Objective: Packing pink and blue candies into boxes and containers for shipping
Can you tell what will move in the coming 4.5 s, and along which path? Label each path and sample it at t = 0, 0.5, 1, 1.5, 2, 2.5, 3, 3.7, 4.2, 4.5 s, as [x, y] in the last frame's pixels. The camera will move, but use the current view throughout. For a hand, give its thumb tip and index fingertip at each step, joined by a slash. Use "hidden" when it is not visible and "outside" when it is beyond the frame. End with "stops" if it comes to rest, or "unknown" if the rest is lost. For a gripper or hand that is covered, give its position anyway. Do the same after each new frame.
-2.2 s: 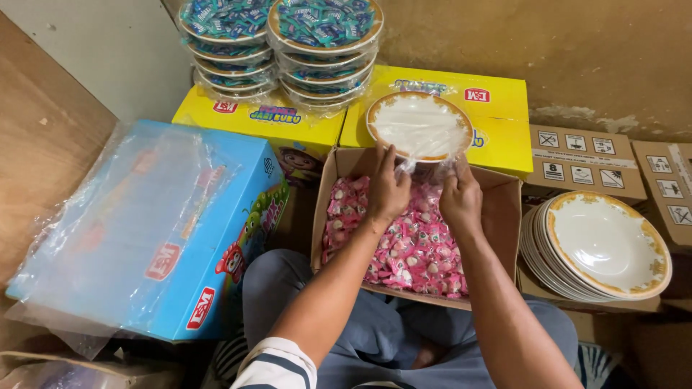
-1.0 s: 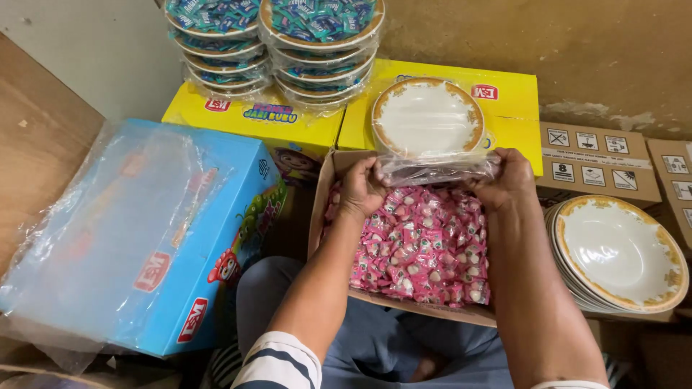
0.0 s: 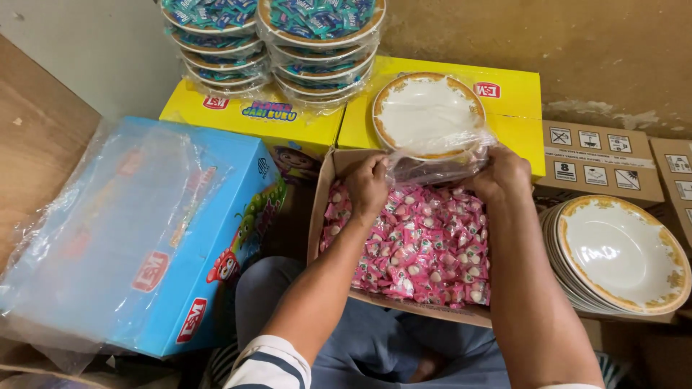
left hand: [388, 163]/[390, 162] [382, 142]/[381, 146] [397, 126]/[389, 135] [403, 131]/[396, 132] [392, 151]/[414, 112] [390, 164]/[401, 161] [368, 255]/[379, 250] [365, 246]/[366, 231] [373, 271]/[371, 256] [375, 272]/[375, 259]
right hand: [497, 147]/[496, 143] [485, 134]/[485, 143] [476, 141]/[483, 147] [478, 140]/[488, 137] [451, 169]/[465, 130] [466, 183]/[465, 176] [430, 285]/[416, 260] [468, 262]/[459, 257] [429, 277]/[434, 267] [436, 276]/[439, 272]

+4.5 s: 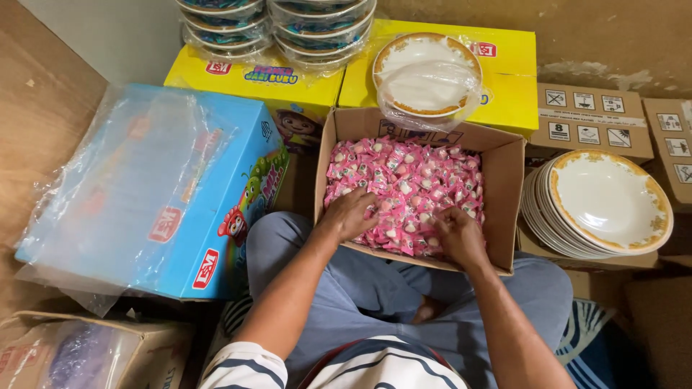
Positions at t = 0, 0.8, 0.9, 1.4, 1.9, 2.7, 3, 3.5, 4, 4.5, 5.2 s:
handful of pink candies: hidden [364, 203] [362, 198] [358, 197] [361, 200] [353, 205] [356, 206] [359, 207] [361, 207] [356, 201] [425, 97]
handful of pink candies: hidden hidden hidden hidden hidden hidden hidden hidden [451, 213] [451, 209] [440, 93]
left hand: [375, 222]/[375, 210] [370, 210]/[375, 200] [367, 205]/[372, 191] [340, 169]/[365, 170] [344, 173]/[365, 170] [346, 175]/[361, 175] [351, 174]/[365, 178] [358, 173]/[368, 184] [359, 175]/[368, 185] [352, 167]/[362, 178] [419, 64]/[422, 76]
right hand: [433, 226]/[436, 223] [462, 213]/[456, 206] [467, 210]/[457, 205] [480, 204]/[454, 203] [438, 225]/[439, 224] [423, 221]/[434, 201] [425, 220]/[431, 212] [431, 221]/[432, 216] [440, 225]/[442, 220] [459, 203]/[459, 198] [485, 58]/[465, 78]

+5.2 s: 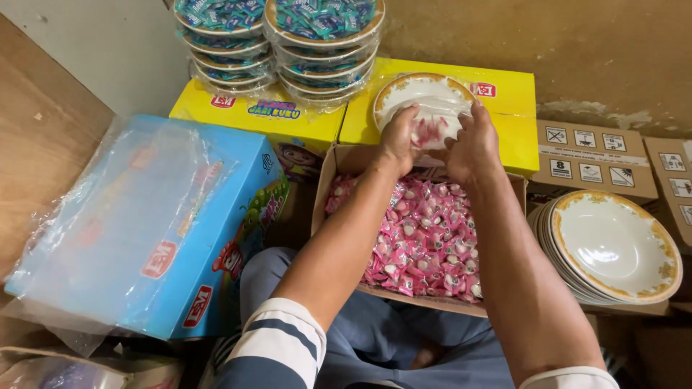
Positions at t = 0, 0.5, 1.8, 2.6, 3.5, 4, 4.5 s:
handful of pink candies: hidden hidden [362, 212] [365, 215] [361, 222] [397, 194] [427, 130]
handful of pink candies: hidden hidden [468, 236] [451, 242] [456, 244] [446, 211] [445, 127]
left hand: [416, 101]/[420, 112] [366, 219]/[368, 194] [345, 194]/[356, 189] [349, 199]/[363, 189] [376, 219]/[370, 213] [391, 165]/[396, 172] [418, 89]/[418, 100]
right hand: [482, 98]/[463, 114] [448, 234]/[458, 212] [509, 225]/[484, 218] [492, 234]/[461, 212] [494, 229]/[460, 218] [455, 196]/[444, 192] [498, 82]/[469, 106]

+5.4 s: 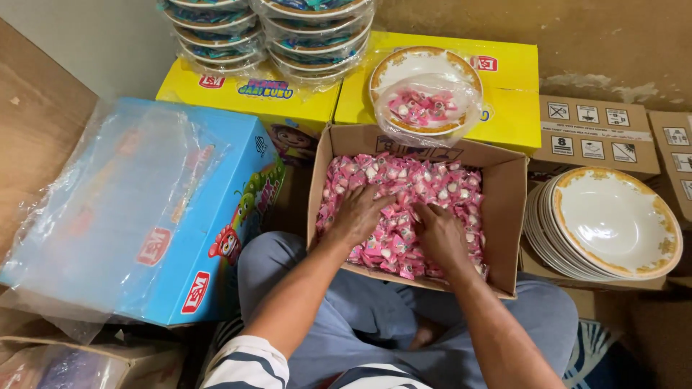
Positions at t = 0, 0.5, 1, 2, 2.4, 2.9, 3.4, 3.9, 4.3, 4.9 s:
handful of pink candies: hidden [359, 189] [356, 190] [354, 206] [401, 145] [419, 110] hidden hidden hidden hidden
handful of pink candies: hidden [458, 207] [471, 218] [462, 220] [439, 165] [439, 112] hidden hidden hidden hidden
left hand: [380, 211]/[395, 199] [379, 199]/[362, 175] [342, 175]/[354, 165] [354, 189]/[354, 184] [392, 130]/[389, 132] [405, 89]/[412, 108] [377, 256]/[388, 225] [367, 189]/[359, 179] [350, 179]/[351, 186] [348, 186]/[362, 176]
right hand: [416, 226]/[413, 209] [442, 216]/[451, 210] [489, 208]/[473, 212] [501, 205]/[467, 201] [460, 155]/[446, 147] [479, 109]/[464, 97] [414, 262]/[421, 224] [442, 217]/[454, 189] [490, 191]/[458, 189] [464, 216]/[450, 189]

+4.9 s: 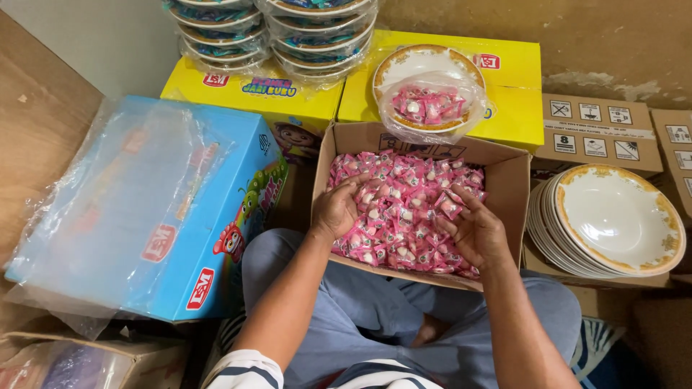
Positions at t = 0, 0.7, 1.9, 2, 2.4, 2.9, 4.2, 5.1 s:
handful of pink candies: [367, 196] [365, 201] [366, 189] [379, 172] [411, 118] [411, 115] hidden hidden
handful of pink candies: [451, 205] [461, 219] [459, 214] [453, 192] [448, 125] [459, 134] hidden hidden
left hand: [353, 183]/[367, 173] [374, 206]/[367, 194] [372, 194]/[376, 178] [382, 168]/[382, 156] [402, 96]/[399, 100] [406, 84]/[409, 97] [378, 205]/[386, 183] [367, 193]/[370, 177]
right hand: [470, 214]/[456, 186] [449, 222]/[451, 217] [465, 212]/[460, 215] [460, 185]/[459, 187] [458, 116]/[459, 119] [474, 122]/[471, 123] [430, 193]/[433, 178] [451, 220]/[463, 196]

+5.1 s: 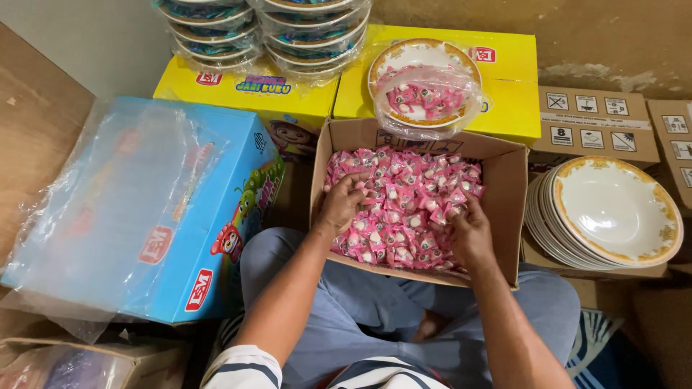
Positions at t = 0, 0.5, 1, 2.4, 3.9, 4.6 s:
left hand: [366, 189]/[367, 173] [357, 184]/[363, 176] [357, 184]/[363, 179] [371, 205]/[371, 198] [396, 221]/[403, 199] [367, 185]/[370, 166]
right hand: [449, 213]/[460, 189] [461, 215]/[465, 192] [470, 210]/[464, 193] [504, 201]/[464, 190] [411, 224]/[413, 197] [443, 206]/[446, 178]

